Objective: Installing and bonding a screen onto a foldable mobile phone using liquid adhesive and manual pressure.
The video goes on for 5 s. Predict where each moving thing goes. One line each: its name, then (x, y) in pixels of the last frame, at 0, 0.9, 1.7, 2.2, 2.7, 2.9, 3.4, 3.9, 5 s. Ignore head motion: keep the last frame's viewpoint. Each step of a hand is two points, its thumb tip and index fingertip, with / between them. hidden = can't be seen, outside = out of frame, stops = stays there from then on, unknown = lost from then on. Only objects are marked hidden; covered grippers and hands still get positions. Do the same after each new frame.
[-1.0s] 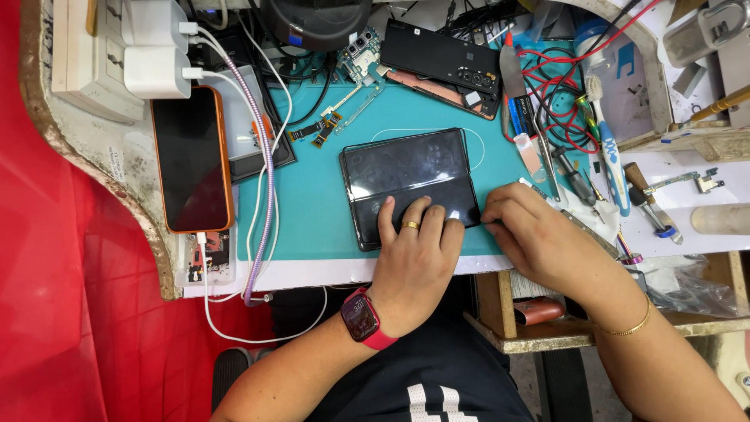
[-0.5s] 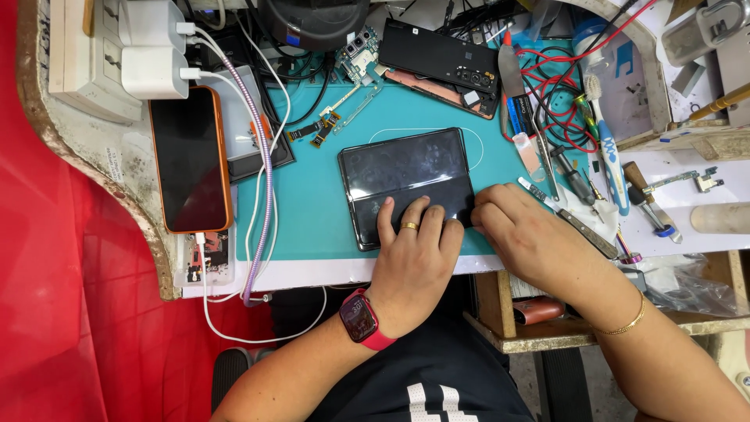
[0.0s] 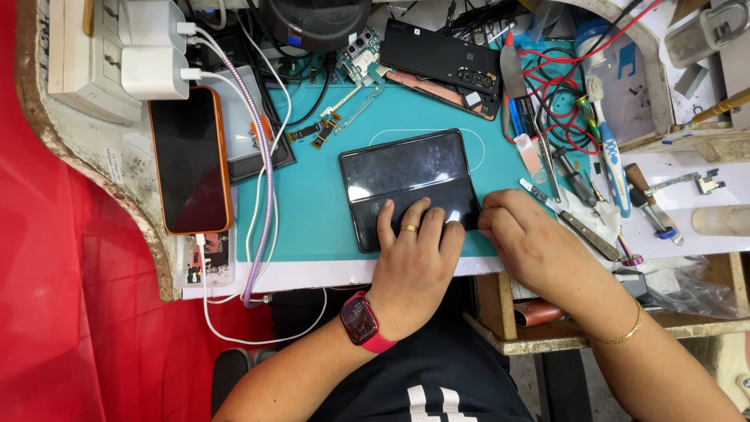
thin black screen bezel frame: hidden hidden hidden (409, 191) (411, 192) (409, 192) (411, 193) (411, 196) (402, 209)
left hand: (443, 237)/(453, 230) (440, 237)/(450, 232) (428, 239)/(448, 240) (432, 237)/(444, 241) (429, 236)/(441, 241) (431, 235)/(441, 241) (447, 235)/(441, 232) (411, 150)/(417, 138) (403, 136)/(401, 143)
right hand: (485, 227)/(489, 231) (499, 233)/(497, 224) (581, 233)/(582, 212) (477, 217)/(490, 230) (483, 219)/(491, 236) (483, 218)/(494, 236) (482, 218)/(493, 237) (487, 218)/(486, 232) (487, 223)/(482, 238)

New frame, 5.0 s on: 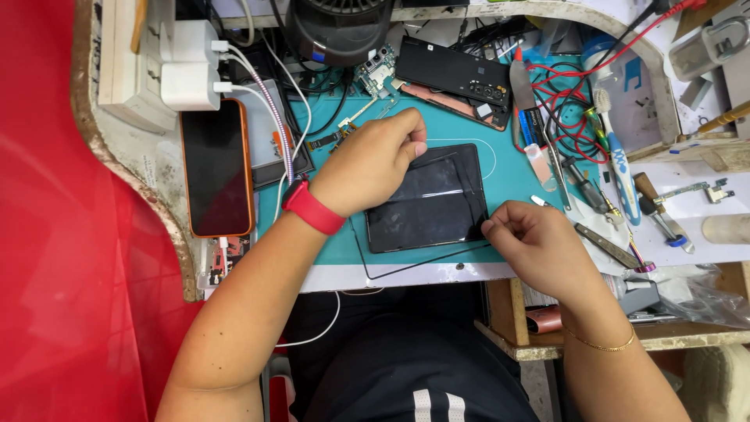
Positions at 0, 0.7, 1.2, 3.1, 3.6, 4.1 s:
translucent squeeze bottle with needle tip: (727, 229) (727, 229) (727, 229) hidden outside (519, 206)
left hand: (417, 145)/(415, 151) (406, 300)/(395, 258) (375, 265)/(373, 261) (374, 266)/(370, 247) (371, 239)/(372, 219) (316, 242)/(315, 217)
right hand: (497, 229)/(493, 243) (491, 227)/(497, 248) (494, 206)/(500, 240) (694, 150)/(692, 145) (738, 223)/outside (516, 221)/(519, 184)

